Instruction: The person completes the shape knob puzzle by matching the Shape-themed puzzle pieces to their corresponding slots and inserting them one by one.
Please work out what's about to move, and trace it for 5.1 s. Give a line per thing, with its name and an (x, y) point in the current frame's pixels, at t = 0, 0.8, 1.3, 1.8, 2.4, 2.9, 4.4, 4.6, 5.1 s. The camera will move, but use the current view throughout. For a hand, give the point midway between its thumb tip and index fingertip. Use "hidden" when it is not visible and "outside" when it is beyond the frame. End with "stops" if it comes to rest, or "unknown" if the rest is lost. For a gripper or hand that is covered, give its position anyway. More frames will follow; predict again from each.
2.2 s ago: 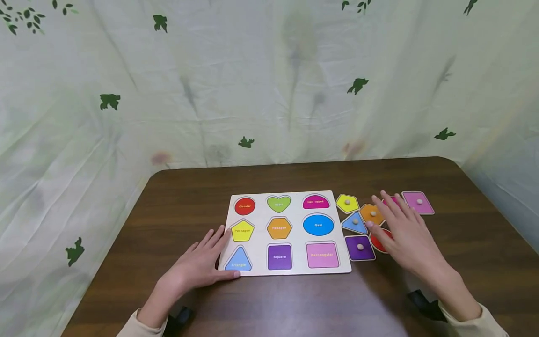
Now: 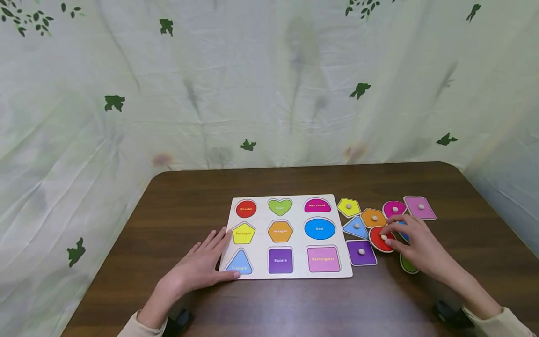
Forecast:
red circle puzzle piece: (382, 240) (360, 232) (349, 228) (329, 223) (309, 219) (299, 216) (268, 205) (262, 205) (252, 204)
right hand: (376, 242) (353, 235) (341, 231) (322, 224) (301, 221) (292, 217) (260, 206) (254, 206) (245, 203)

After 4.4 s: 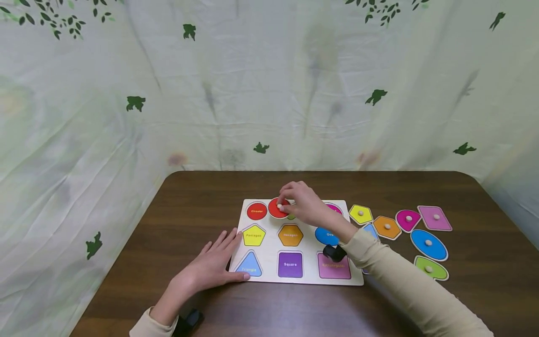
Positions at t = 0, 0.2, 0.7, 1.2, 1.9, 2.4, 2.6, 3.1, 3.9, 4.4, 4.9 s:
red circle puzzle piece: (280, 208) (273, 208) (264, 206) (260, 208) stops
right hand: (271, 209) (266, 209) (257, 206) (252, 208) (248, 210) (247, 207) (247, 206) (245, 207) (264, 223) (296, 228) (324, 234)

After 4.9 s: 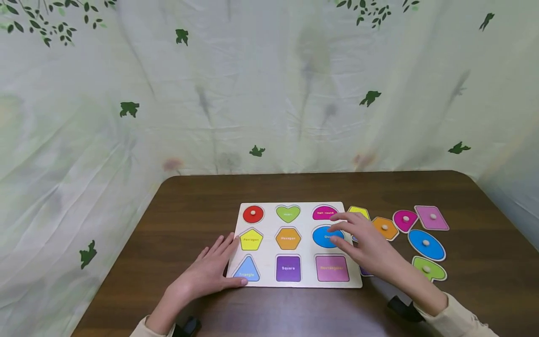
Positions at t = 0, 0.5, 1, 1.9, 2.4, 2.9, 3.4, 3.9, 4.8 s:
green heart puzzle piece: (429, 270) (429, 270) (429, 270) (429, 270) (428, 272) (419, 270) (416, 259) (398, 253) (365, 245)
right hand: (321, 237) (352, 245) (384, 251) (416, 270) (419, 272) (411, 271) (409, 265) (392, 255) (358, 247)

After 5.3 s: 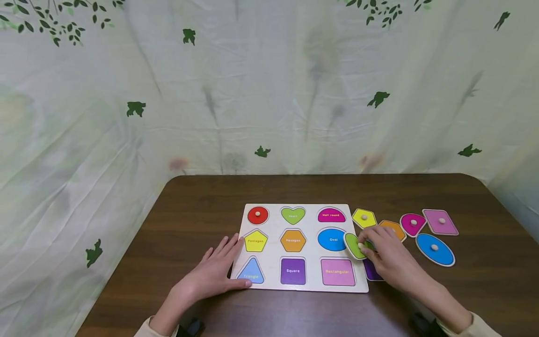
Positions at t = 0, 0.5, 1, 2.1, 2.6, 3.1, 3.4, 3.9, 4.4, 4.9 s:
green heart puzzle piece: (358, 246) (348, 240) (344, 227) (316, 215) (306, 214) (295, 215) stops
right hand: (351, 249) (341, 242) (337, 229) (309, 216) (299, 215) (289, 213) (285, 214) (285, 215) (285, 214) (288, 210)

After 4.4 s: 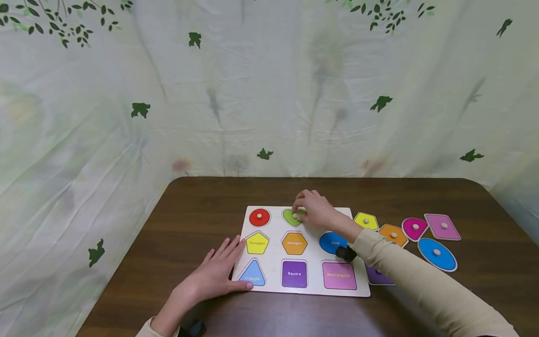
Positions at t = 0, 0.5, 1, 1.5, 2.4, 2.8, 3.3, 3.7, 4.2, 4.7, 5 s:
right hand: (287, 216) (290, 212) (306, 209) (328, 208) (360, 213) (375, 213) (392, 218) (403, 222) (406, 228) (407, 227) (405, 222)

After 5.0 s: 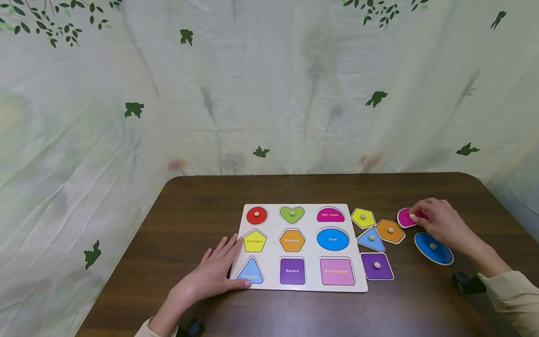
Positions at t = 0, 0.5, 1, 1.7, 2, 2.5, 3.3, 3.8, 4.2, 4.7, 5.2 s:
magenta half-round puzzle piece: (410, 217) (399, 214) (382, 212) (357, 214) (350, 214) (341, 213) (333, 212) stops
right hand: (402, 217) (393, 216) (376, 216) (351, 217) (343, 216) (334, 214) (324, 214) (321, 216) (324, 214) (342, 210) (352, 217)

